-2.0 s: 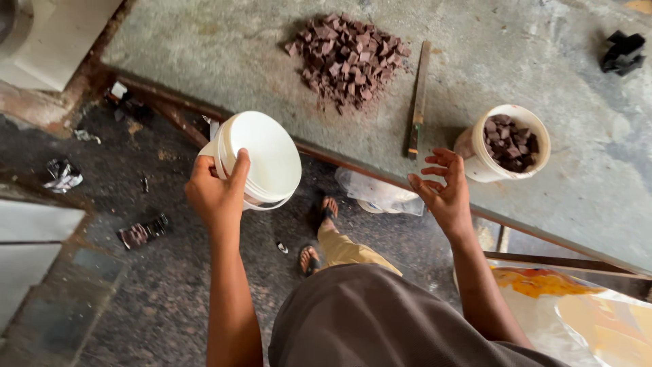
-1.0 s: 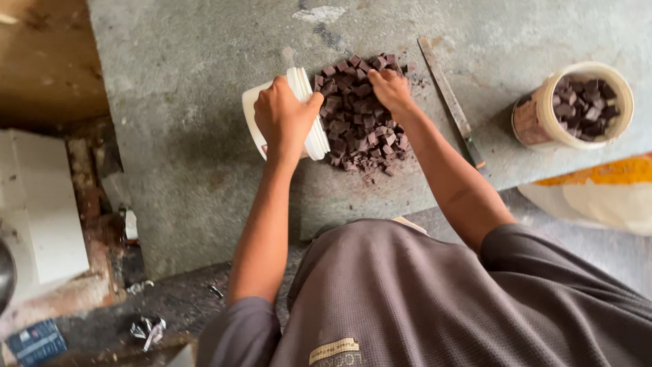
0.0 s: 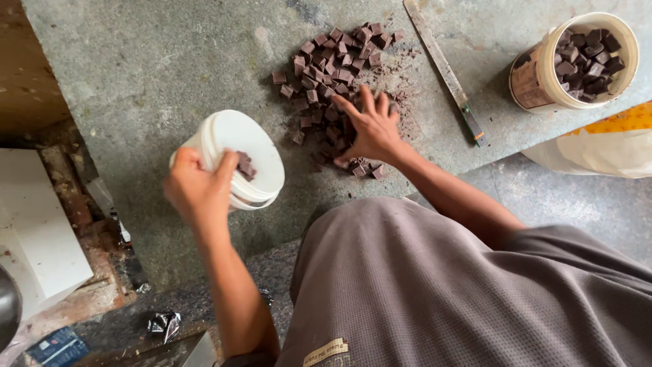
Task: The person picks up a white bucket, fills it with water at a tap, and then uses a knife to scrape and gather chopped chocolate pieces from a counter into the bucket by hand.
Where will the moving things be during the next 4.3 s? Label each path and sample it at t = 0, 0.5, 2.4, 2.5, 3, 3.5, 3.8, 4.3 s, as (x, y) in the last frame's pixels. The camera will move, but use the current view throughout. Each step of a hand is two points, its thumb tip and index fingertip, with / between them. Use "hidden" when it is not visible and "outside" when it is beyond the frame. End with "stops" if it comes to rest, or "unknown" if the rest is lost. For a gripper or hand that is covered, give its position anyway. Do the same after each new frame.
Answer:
white plastic bucket with wire handle: (232, 161) (268, 147) (210, 137) stops
pile of chopped chocolate pieces: (341, 97) (346, 97) (327, 119) (326, 121) (339, 139) (308, 165) (321, 154) (336, 140)
left hand: (229, 153)/(210, 159) (283, 123)/(257, 130) (190, 165)/(188, 174) (190, 168)/(191, 178) (178, 160)/(188, 171) stops
right hand: (344, 167)/(336, 97) (310, 146)/(312, 99) (256, 57)/(245, 25) (257, 63)/(250, 40) (304, 130)/(298, 105) (229, 119)/(217, 93) (287, 163)/(275, 126) (323, 146)/(306, 120)

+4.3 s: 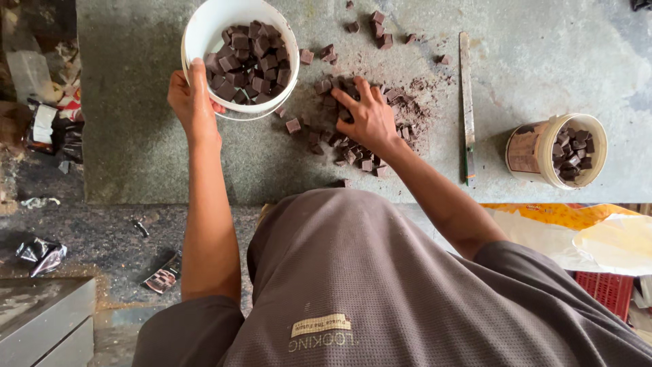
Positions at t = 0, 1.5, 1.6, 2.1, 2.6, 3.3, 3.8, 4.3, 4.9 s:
pile of chopped chocolate pieces: (359, 124) (360, 109) (359, 105) (360, 114) (337, 117) (362, 108) (375, 109) (377, 113) (368, 121)
right hand: (342, 125)/(336, 92) (343, 127)/(350, 103) (347, 122)/(353, 101) (373, 61)/(373, 58) (279, 8)/outside (303, 64)/(318, 30) (310, 95)/(305, 76) (340, 108)/(342, 88) (352, 100)/(349, 80)

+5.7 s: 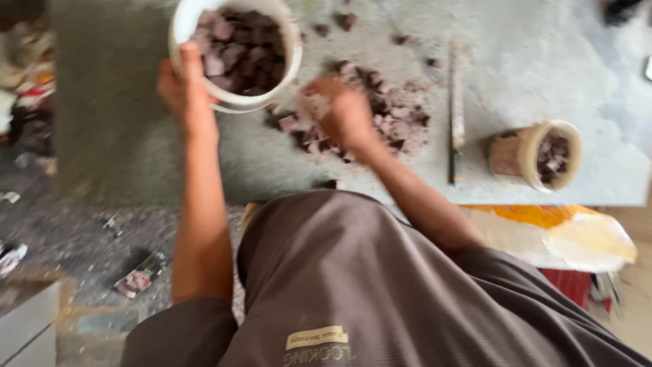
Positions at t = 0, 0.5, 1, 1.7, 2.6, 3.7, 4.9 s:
white plastic bucket with wire handle: (235, 49) (231, 47) (228, 47) (233, 48) (234, 48) (219, 49) (228, 46)
pile of chopped chocolate pieces: (365, 114) (377, 111) (381, 108) (375, 111) (376, 111) (398, 100) (408, 94)
left hand: (185, 50)/(192, 71) (178, 47)/(188, 74) (174, 48)/(186, 72) (180, 49)/(189, 74) (181, 48)/(188, 69) (169, 49)/(167, 46) (175, 46)/(182, 74)
right hand: (306, 99)/(302, 86) (348, 146)/(350, 125) (362, 111)/(364, 85) (365, 110)/(369, 84) (355, 29)/(355, 15) (328, 118)/(339, 90) outside

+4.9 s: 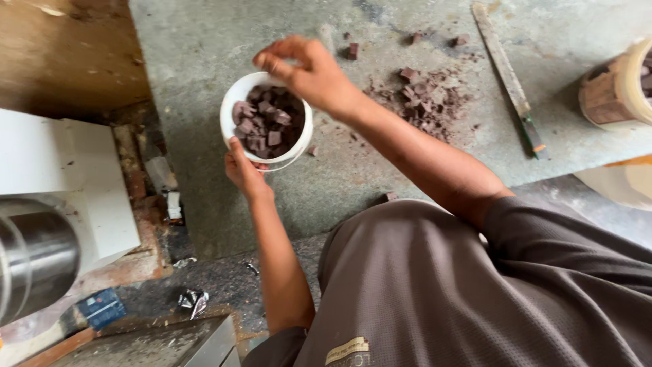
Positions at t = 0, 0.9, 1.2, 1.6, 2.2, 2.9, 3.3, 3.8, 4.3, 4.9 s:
long knife with green handle: (508, 81) (508, 81) (508, 81) (508, 81) (508, 81) (508, 81) (508, 81) (508, 65) (507, 70) (512, 67)
pile of chopped chocolate pieces: (423, 100) (423, 100) (428, 91) (428, 104) (420, 117) (397, 123) (422, 107) stops
left hand: (232, 139)/(245, 154) (231, 141)/(242, 156) (230, 141)/(238, 144) (229, 138)/(231, 134) (230, 137)/(242, 145) (237, 134)/(249, 153) (235, 135)/(247, 149) (231, 137)/(242, 143) (228, 140)/(229, 135) (225, 139)/(230, 137)
right hand: (268, 70)/(264, 62) (324, 74)/(331, 45) (342, 103)/(338, 90) (384, 137)/(392, 108) (412, 79)/(417, 76) (270, 48)/(256, 59) (258, 82)/(255, 90) (505, 74)/(505, 66) (500, 87)/(504, 74) (509, 77)/(523, 60)

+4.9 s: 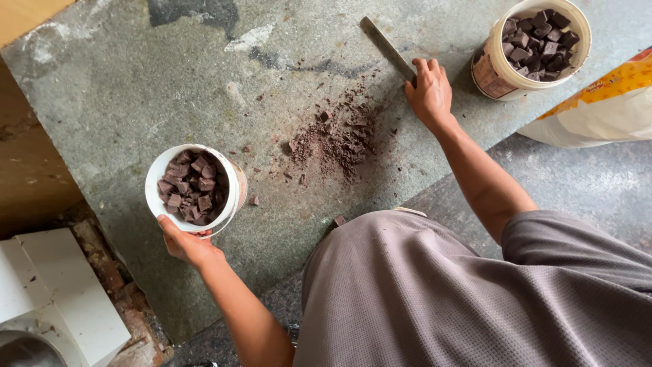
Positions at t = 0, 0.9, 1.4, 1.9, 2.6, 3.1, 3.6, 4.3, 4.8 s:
long knife with green handle: (410, 73) (362, 105) (298, 99) (349, 101) (358, 135) (340, 155) (377, 146) (375, 167) (396, 152)
pile of chopped chocolate pieces: (334, 138) (333, 142) (337, 147) (337, 140) (322, 153) (315, 156) (317, 157) (318, 151) (321, 152)
left hand: (160, 219)/(168, 214) (161, 221)/(178, 219) (164, 222)/(183, 230) (162, 219)/(178, 220) (159, 217)/(170, 210) (159, 217)/(171, 207) (160, 218)/(180, 218) (158, 224)/(164, 214) (157, 215)/(168, 206)
right hand: (407, 84)/(414, 67) (361, 95)/(360, 94) (304, 93)/(284, 92) (349, 94)/(336, 101) (366, 138)/(359, 133) (348, 155)/(343, 150) (381, 148)/(374, 141) (372, 173)/(354, 165) (394, 154)/(386, 142)

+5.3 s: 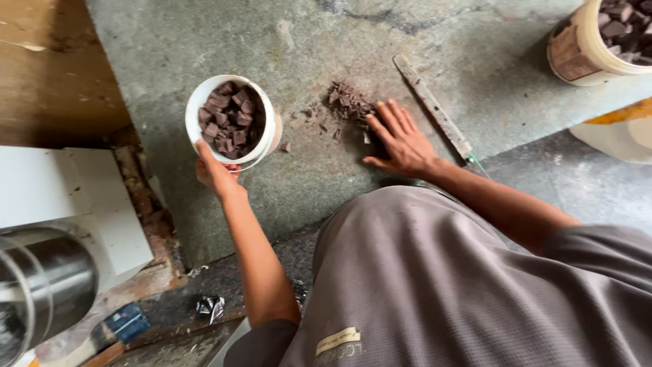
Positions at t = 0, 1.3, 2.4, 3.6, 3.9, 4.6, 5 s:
white plastic bucket with wire handle: (233, 121) (234, 123) (235, 121) (217, 114) stops
cream labelled tub of chocolate chunks: (606, 39) (606, 39) (606, 39) (606, 39) (634, 21) (426, 31) (216, 217)
long knife with green handle: (438, 114) (438, 114) hidden (438, 112) (448, 132) (433, 103) (362, 78)
pile of chopped chocolate pieces: (349, 104) (339, 118) (347, 111) stops
left hand: (199, 142)/(217, 150) (204, 145)/(220, 159) (203, 141)/(217, 146) (506, 48)/(482, 42) (600, 45)/(570, 53) (383, 68)/(367, 49) (222, 250)/(207, 248)
right hand: (365, 160)/(370, 112) (278, 42)/(286, 59) (380, 74)/(380, 60) (442, 132)/(443, 106) (450, 132)/(449, 127) (432, 94)/(430, 93) (365, 78)/(359, 78)

